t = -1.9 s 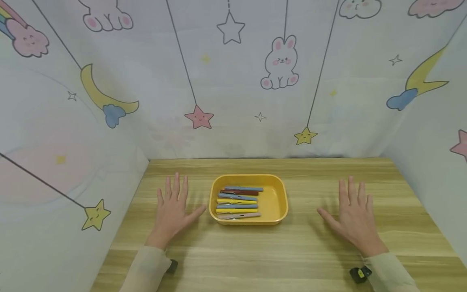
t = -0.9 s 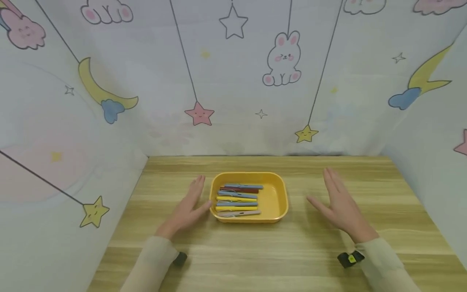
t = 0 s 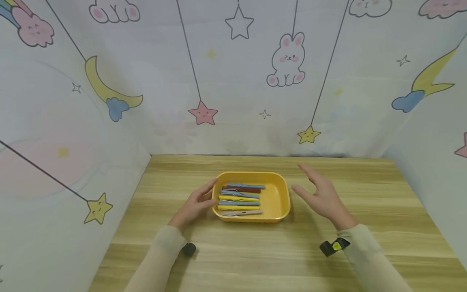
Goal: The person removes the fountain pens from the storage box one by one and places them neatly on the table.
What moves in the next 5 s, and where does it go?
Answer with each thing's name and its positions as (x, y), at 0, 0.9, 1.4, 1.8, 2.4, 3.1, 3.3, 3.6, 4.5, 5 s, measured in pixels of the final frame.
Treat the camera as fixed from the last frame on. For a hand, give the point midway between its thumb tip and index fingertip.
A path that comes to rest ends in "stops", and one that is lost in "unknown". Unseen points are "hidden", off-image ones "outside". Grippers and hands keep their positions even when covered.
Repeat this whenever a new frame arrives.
right hand: (291, 174) (263, 175) (252, 178) (250, 180) (250, 185) (250, 186) (249, 186) (249, 188) (255, 183) (255, 181)

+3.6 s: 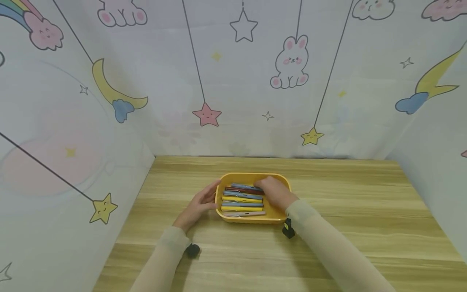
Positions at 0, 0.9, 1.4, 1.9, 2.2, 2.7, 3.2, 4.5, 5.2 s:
blue fountain pen: (250, 187) (255, 186) (256, 183) (256, 183) (258, 181) (268, 179) (280, 176) (309, 181) (310, 186)
right hand: (252, 190) (258, 184) (258, 182) (259, 181) (263, 181) (274, 179) (286, 175) (313, 180) (314, 184)

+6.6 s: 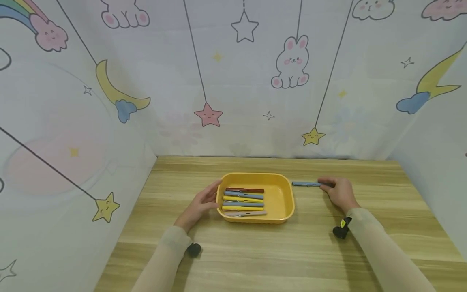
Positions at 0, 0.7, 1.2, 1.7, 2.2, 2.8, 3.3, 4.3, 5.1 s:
right hand: (314, 182) (314, 182) (314, 182) (319, 181) (315, 175) (298, 171) (280, 170) (260, 175) (253, 178)

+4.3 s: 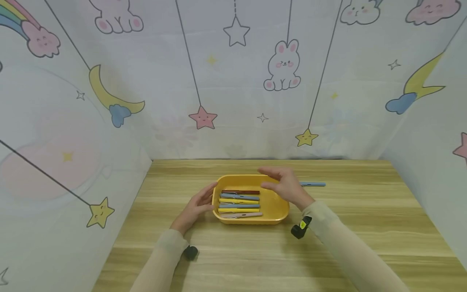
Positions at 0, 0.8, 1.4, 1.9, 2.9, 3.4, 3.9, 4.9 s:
right hand: (255, 176) (248, 179) (246, 181) (245, 185) (248, 188) stops

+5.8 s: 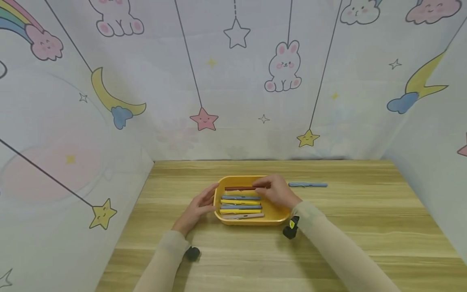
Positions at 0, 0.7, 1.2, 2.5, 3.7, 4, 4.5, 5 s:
dark red fountain pen: (244, 188) (249, 188) (259, 187) (292, 180) (309, 187) (309, 190) (309, 194) (309, 194)
right hand: (249, 187) (256, 186) (266, 185) (299, 181) (315, 187) (314, 190) stops

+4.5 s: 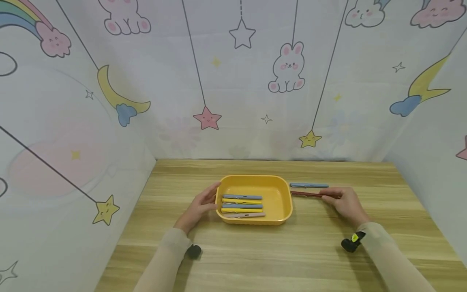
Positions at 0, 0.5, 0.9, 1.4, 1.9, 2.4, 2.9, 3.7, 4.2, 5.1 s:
right hand: (314, 193) (314, 193) (315, 193) (314, 193) (315, 193) (314, 192) (315, 192) (318, 189) (315, 181) (286, 178)

